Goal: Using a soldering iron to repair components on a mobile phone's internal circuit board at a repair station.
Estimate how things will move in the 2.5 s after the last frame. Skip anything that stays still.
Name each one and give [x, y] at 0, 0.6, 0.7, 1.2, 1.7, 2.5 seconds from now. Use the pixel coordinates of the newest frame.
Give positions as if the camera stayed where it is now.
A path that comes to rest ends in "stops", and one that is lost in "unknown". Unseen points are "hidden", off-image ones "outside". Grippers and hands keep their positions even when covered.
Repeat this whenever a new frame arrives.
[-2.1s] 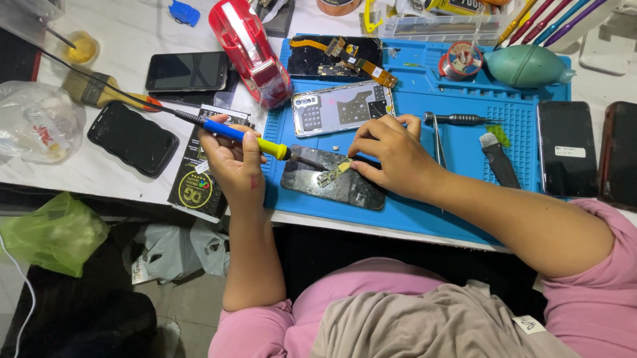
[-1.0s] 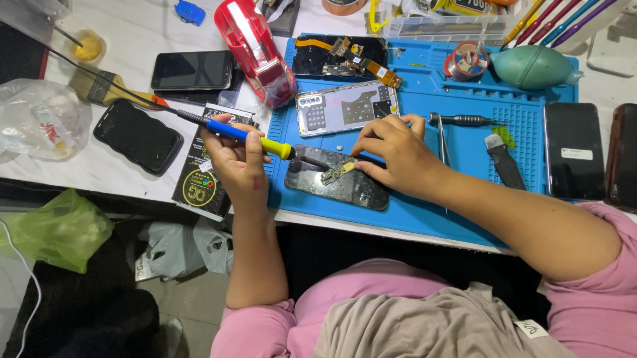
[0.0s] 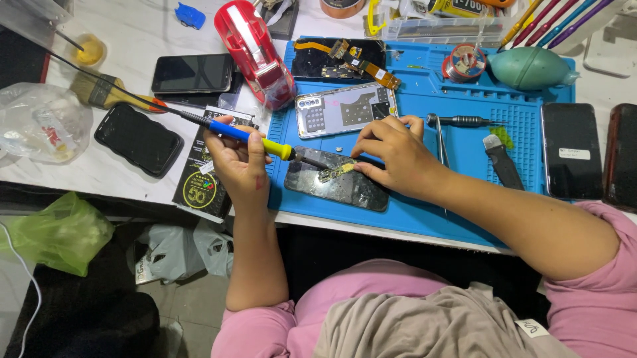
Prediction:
blue and yellow soldering iron: [256, 140] [251, 141] [252, 140] [246, 142] [242, 141] [248, 144]

